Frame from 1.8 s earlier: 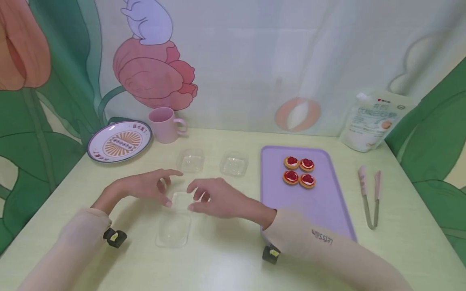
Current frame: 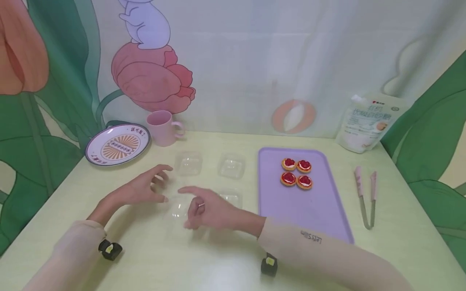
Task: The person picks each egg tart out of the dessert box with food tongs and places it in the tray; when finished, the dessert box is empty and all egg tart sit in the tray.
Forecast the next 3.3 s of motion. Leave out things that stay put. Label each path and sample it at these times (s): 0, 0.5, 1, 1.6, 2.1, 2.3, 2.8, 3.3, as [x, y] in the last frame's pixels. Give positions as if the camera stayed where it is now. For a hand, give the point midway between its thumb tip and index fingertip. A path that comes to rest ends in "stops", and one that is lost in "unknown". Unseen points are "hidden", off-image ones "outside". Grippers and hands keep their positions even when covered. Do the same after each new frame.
clear plastic dessert box with domed lid: [179, 205] [203, 174] [217, 172] [214, 163] [215, 163] [215, 159] [217, 159] hidden
left hand: [175, 180] [199, 173] [211, 162] [206, 150] [208, 149] [207, 150] [210, 154] unknown
right hand: [186, 202] [212, 169] [223, 166] [226, 156] stops

